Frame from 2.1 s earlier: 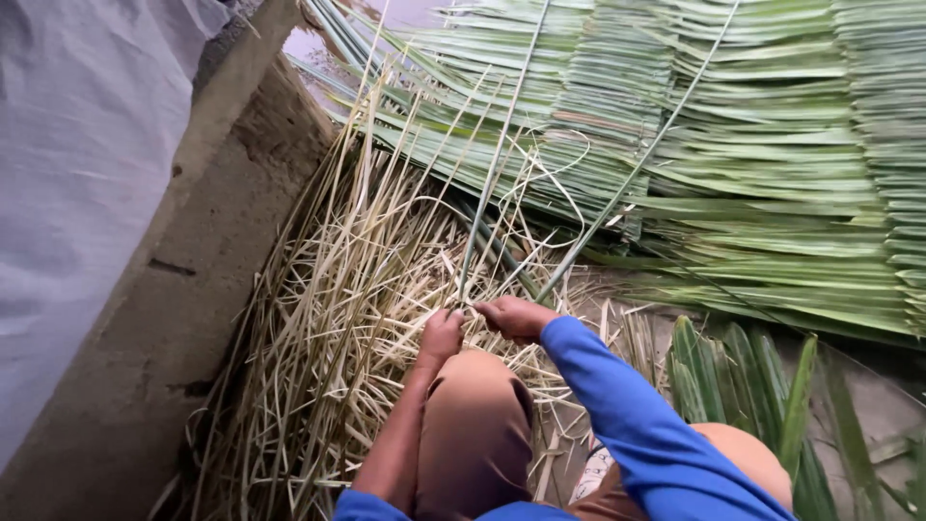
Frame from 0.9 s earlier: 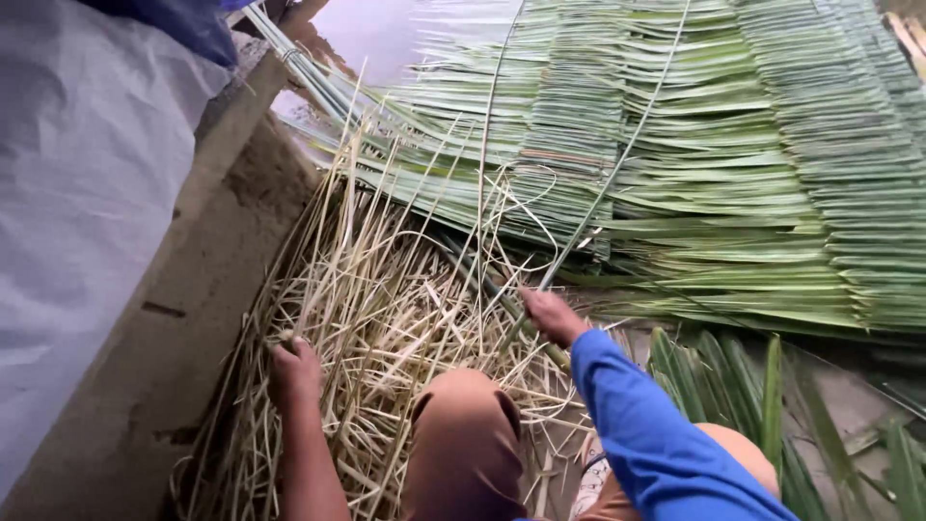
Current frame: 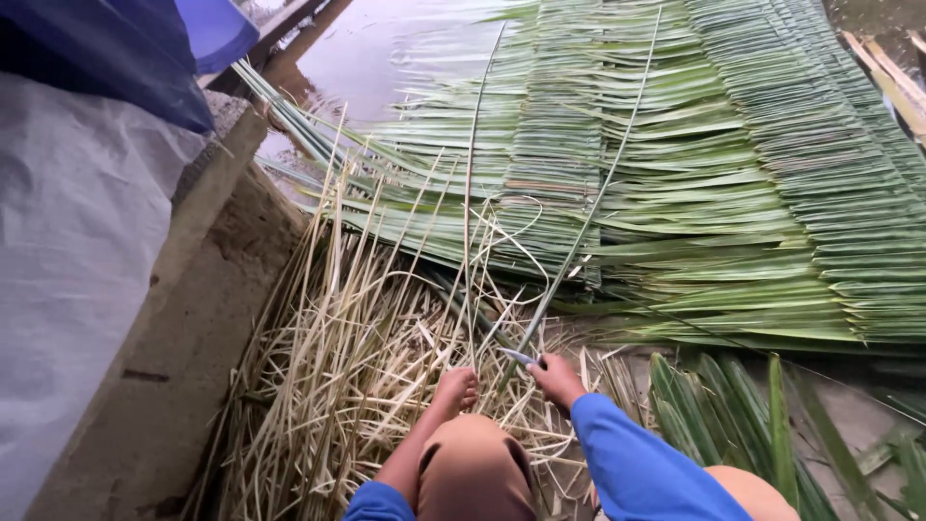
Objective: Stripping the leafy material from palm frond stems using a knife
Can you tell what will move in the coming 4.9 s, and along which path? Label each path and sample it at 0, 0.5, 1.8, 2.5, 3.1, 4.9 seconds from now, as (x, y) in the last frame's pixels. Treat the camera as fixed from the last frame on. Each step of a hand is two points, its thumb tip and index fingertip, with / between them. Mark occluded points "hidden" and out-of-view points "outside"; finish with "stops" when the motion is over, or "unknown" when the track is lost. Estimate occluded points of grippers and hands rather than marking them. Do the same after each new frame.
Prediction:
knife with dark handle: (527, 360) (519, 362) (519, 351) (541, 346) (547, 338) (524, 317)
long green and pale palm stem strip: (469, 195) (462, 197) (496, 188) (599, 214) (572, 243) (535, 288)
left hand: (475, 378)/(476, 372) (425, 369)/(413, 363) (463, 359)/(477, 353) (472, 379)/(478, 384) (430, 435)/(435, 446) (399, 466)/(407, 460)
right hand: (529, 368)/(535, 374) (524, 369)/(530, 375) (505, 333)/(494, 315) (526, 322)/(523, 321) (537, 317)/(532, 317) (524, 317)/(524, 311)

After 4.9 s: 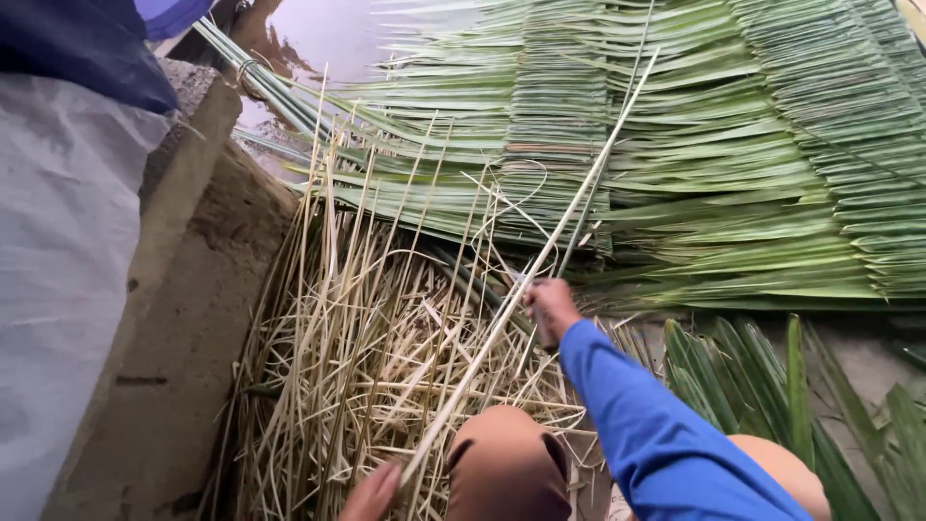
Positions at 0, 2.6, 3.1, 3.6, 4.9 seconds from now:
knife with dark handle: (528, 294) (579, 288) (600, 284) (578, 336) (546, 332)
long green and pale palm stem strip: (538, 263) (535, 299) (516, 344) (502, 377) (541, 289)
right hand: (529, 294)/(528, 287) (562, 265)/(566, 262) (590, 267)/(591, 269) (576, 314)/(571, 310) (533, 312)/(530, 312)

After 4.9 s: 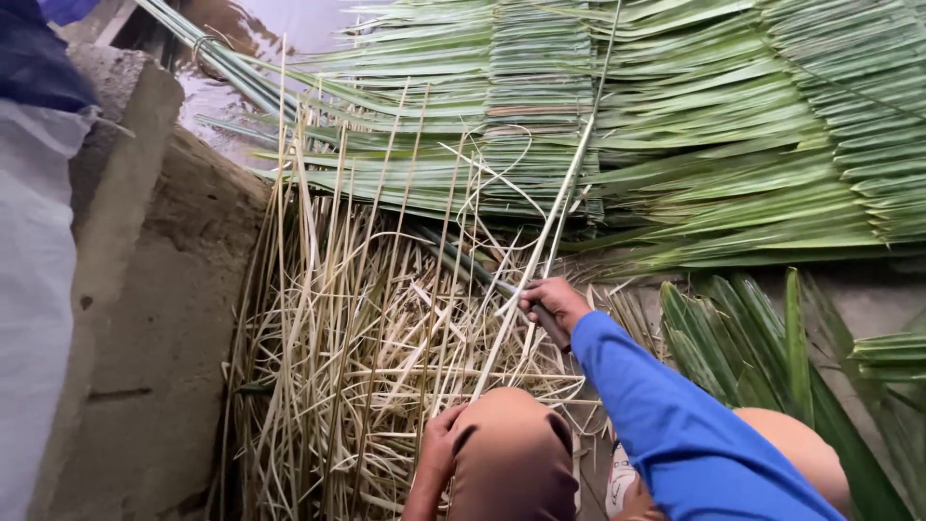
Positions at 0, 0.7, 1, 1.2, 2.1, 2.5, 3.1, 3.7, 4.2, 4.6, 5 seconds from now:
knife with dark handle: (540, 313) (548, 273) (541, 269) (537, 269) (526, 251) (563, 170) (530, 220) (550, 234) (612, 123) (717, 40) hidden
long green and pale palm stem strip: (531, 268) (499, 307) (489, 305) (497, 279) (490, 231) (510, 233) (511, 227) (518, 233) (545, 200) (525, 235) (505, 204)
right hand: (524, 293)/(521, 293) (526, 250)/(526, 246) (516, 241)/(519, 234) (514, 242)/(512, 239) (503, 235)/(495, 226) (542, 148)/(536, 145) (522, 216)/(520, 206) (527, 225)/(528, 218) (586, 102)/(582, 100) (694, 21)/(695, 7) (627, 261)/(617, 252)

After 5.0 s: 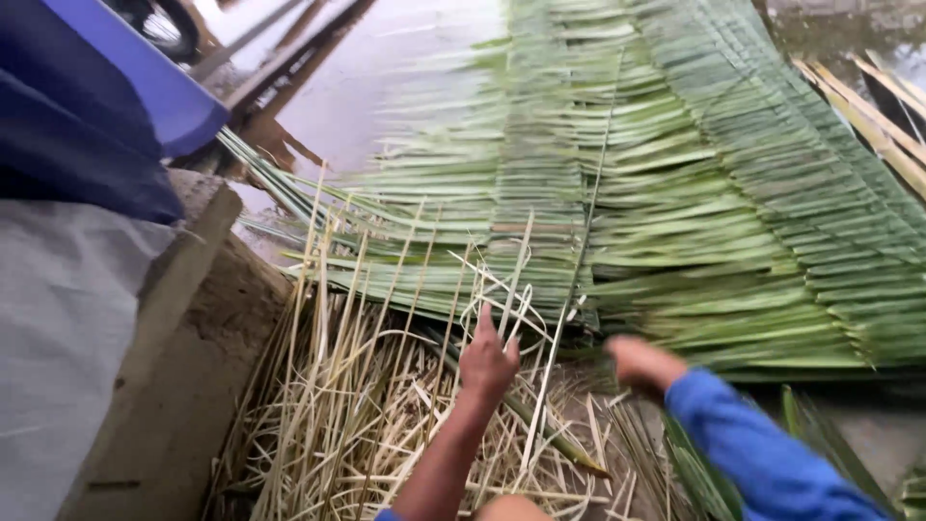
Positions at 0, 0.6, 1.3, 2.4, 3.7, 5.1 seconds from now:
knife with dark handle: hidden hidden (645, 391) (756, 324) (782, 334) (866, 291)
long green and pale palm stem strip: (506, 318) (496, 303) (532, 343) (705, 317) (733, 335) (746, 375)
left hand: (508, 343)/(482, 302) (500, 294)/(505, 282) (531, 346)/(534, 341) (645, 394)/(658, 373) (664, 412)/(671, 391) (669, 439)/(681, 420)
right hand: (623, 376)/(614, 367) (703, 497)/(730, 484) (646, 388)/(642, 401) (765, 284)/(730, 274) (775, 282)/(781, 287) (811, 292)/(835, 316)

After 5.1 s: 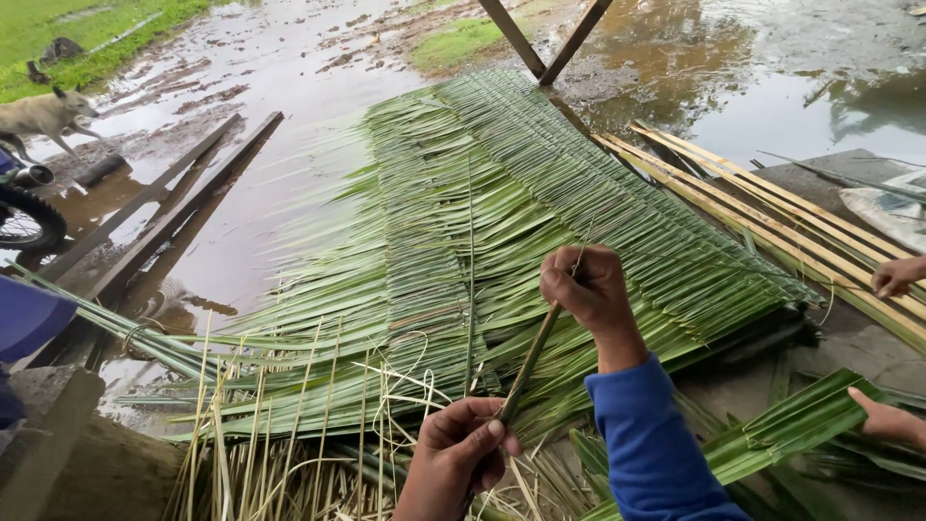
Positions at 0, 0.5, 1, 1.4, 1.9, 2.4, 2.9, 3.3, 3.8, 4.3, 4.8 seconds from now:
knife with dark handle: (574, 271) (565, 268) (548, 265) (514, 313) (487, 332) (496, 320) (506, 328) (483, 354) (441, 343) (444, 360) (434, 388)
long green and pale palm stem strip: (532, 355) (524, 356) (512, 351) (500, 352) (479, 351) (482, 357) (491, 366) (479, 361) (435, 369) stops
left hand: (500, 427)/(509, 409) (491, 425)/(503, 407) (487, 412)/(498, 392) (487, 395)/(491, 376) (474, 380)/(479, 371) (471, 419)/(485, 434) (480, 416)/(493, 433) (474, 400)/(487, 415) (419, 469)/(437, 484) (423, 454)/(437, 471) (416, 433)/(437, 443)
right hand: (546, 281)/(565, 293) (537, 276)/(546, 286) (525, 277)/(528, 289) (488, 331)/(499, 334) (455, 350)/(472, 351) (465, 327)/(475, 333) (479, 330)/(493, 338) (457, 360)/(467, 370) (421, 344)/(429, 355) (408, 373)/(423, 382) (406, 402)/(422, 412)

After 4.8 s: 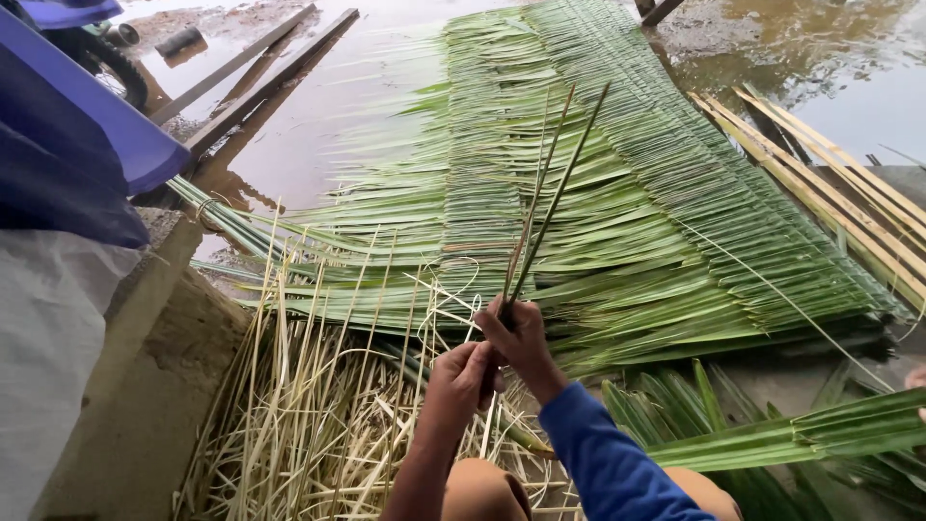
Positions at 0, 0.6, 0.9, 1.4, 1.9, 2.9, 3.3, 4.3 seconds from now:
knife with dark handle: (506, 313) (496, 293) (476, 327) (476, 303) (477, 319) (494, 290) (483, 314) (472, 328)
long green and pale palm stem strip: (514, 297) (502, 277) (489, 284) (482, 272) (489, 277) (505, 262) (505, 260) (495, 251)
left hand: (485, 350)/(502, 362) (453, 389)/(468, 401) (463, 366)/(476, 375) (447, 403)/(461, 419) (458, 379)/(470, 400) (446, 388)/(460, 407) (458, 362)/(472, 379) (456, 368)/(470, 381)
right hand: (478, 321)/(492, 332) (464, 298)/(477, 307) (448, 335)/(461, 344) (452, 310)/(468, 318) (449, 327)/(465, 333) (473, 289)/(480, 311) (453, 323)/(468, 335) (447, 337)/(459, 346)

